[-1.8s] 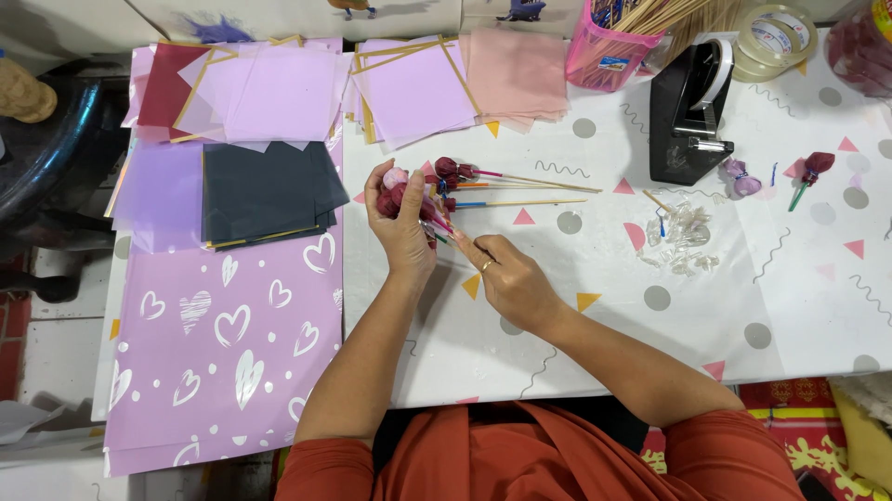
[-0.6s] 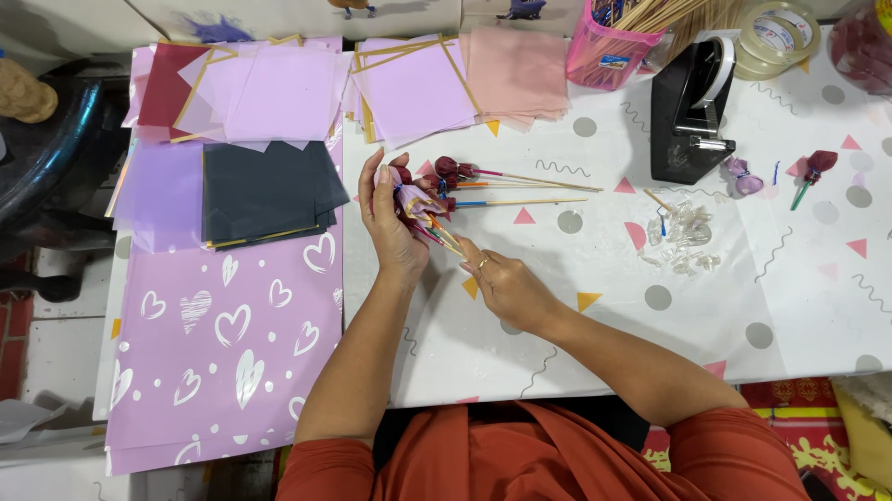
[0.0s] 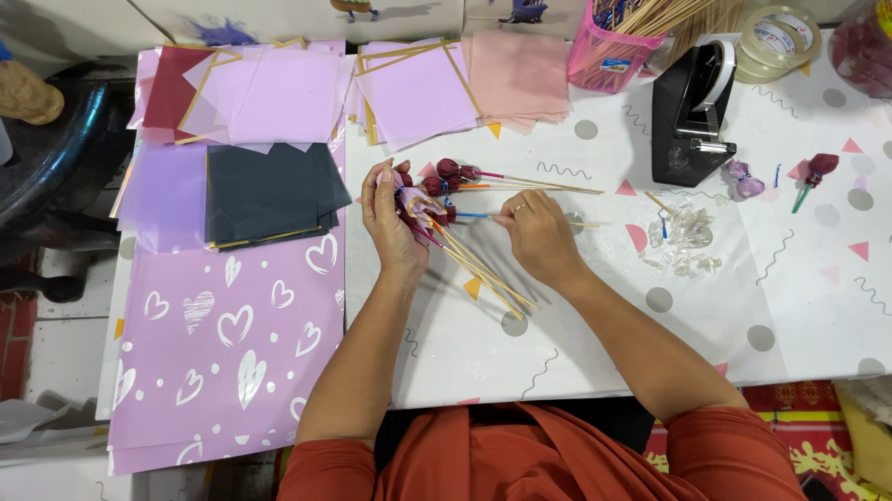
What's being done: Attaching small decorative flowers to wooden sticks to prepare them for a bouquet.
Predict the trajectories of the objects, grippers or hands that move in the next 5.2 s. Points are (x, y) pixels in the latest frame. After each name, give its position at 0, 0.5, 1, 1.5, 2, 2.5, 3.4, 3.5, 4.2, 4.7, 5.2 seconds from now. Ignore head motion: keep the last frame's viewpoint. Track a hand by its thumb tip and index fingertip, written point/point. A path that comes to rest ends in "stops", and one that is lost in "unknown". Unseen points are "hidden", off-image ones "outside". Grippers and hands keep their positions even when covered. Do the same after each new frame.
dark red flower on blue-sleeved stick: (481, 217) (444, 225) (442, 227) (444, 230) (444, 233) (442, 234) (443, 233) (442, 235) hidden hidden hidden
dark red flower on orange-sleeved stick: (486, 186) (486, 186) (486, 186) (486, 186) (486, 186) (486, 186) (486, 186) (486, 186) (482, 213) (488, 204) (458, 226)
left hand: (382, 172)/(384, 167) (365, 176)/(394, 163) (408, 174)/(392, 164) (397, 173)/(386, 171) (402, 174)/(389, 169) (402, 174)/(390, 168) (417, 184)/(377, 145) (415, 180)/(398, 157) (416, 177)/(406, 163) (413, 175)/(404, 160) (421, 189)/(397, 158)
right hand: (496, 216)/(506, 220) (480, 257)/(460, 236) (481, 258)/(467, 245) (473, 259)/(468, 245) (471, 256)/(461, 252) (463, 259)/(459, 244) (475, 253)/(470, 282) (472, 254)/(468, 282) (498, 214)/(503, 210) (511, 220)/(499, 200) (491, 253)/(469, 229)

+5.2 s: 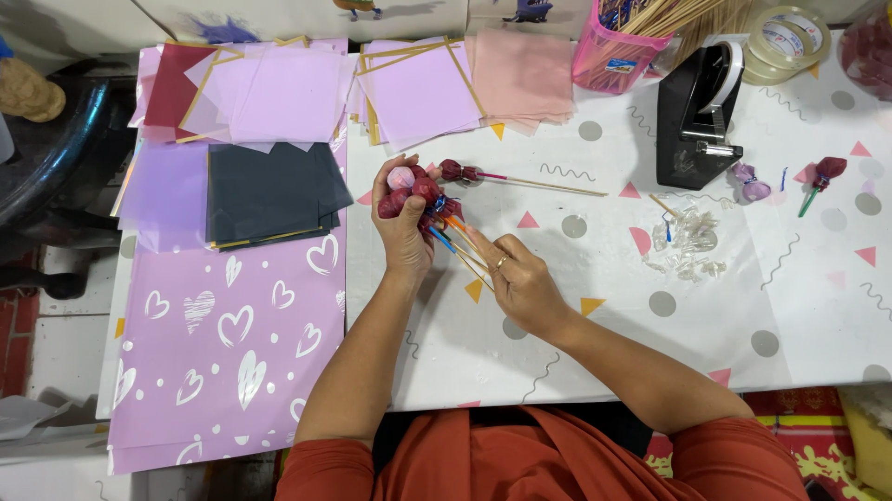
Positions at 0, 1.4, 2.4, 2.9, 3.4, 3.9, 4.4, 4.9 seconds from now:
dark red flower on pink-sleeved stick: (503, 178) (503, 178) (503, 178) (503, 178) (502, 176) (455, 225) stops
left hand: (423, 190)/(399, 159) (424, 195)/(406, 149) (406, 190)/(397, 156) (405, 183)/(398, 164) (398, 180)/(395, 167) (399, 184)/(394, 169) (446, 187)/(399, 164) (440, 184)/(393, 167)
right hand: (493, 255)/(471, 231) (476, 268)/(468, 225) (467, 272)/(457, 227) (496, 238)/(502, 192) (528, 199)/(516, 184) (489, 254)/(467, 235) (482, 256)/(466, 231) (479, 266)/(465, 246)

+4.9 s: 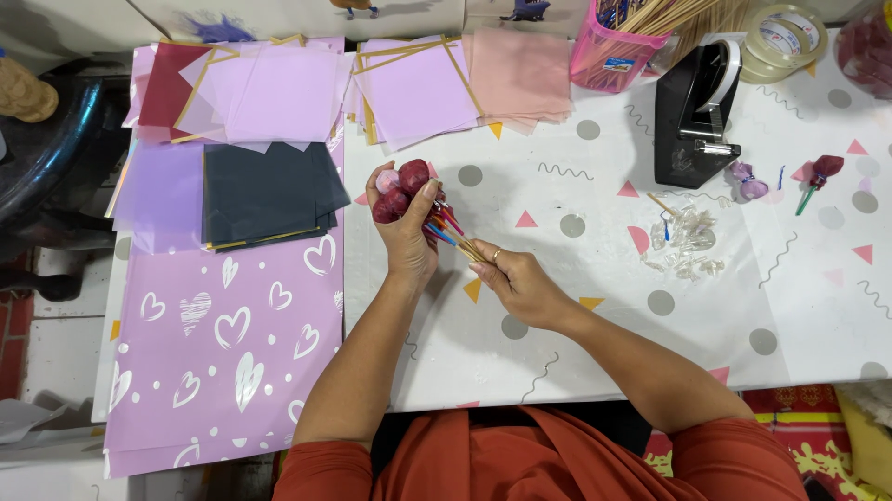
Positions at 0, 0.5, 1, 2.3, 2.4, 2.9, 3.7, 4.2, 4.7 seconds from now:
bunch of red and lilac flowers on sticks: (424, 209) (430, 200) (435, 196) (505, 208) (508, 209) (512, 209) (515, 220) (523, 217) (521, 217)
left hand: (438, 183)/(391, 166) (457, 191)/(442, 182) (466, 179)/(453, 187) (507, 248)/(520, 203) (511, 252)/(527, 203) (519, 250)/(531, 209) (521, 258)/(530, 212) (525, 252)/(532, 208) (525, 251)/(529, 209)
right hand: (478, 266)/(464, 246) (479, 261)/(472, 240) (486, 256)/(477, 230) (509, 249)/(554, 188) (510, 249)/(550, 190) (517, 247)/(545, 200) (519, 272)/(589, 183) (512, 263)/(558, 210) (517, 260)/(557, 209)

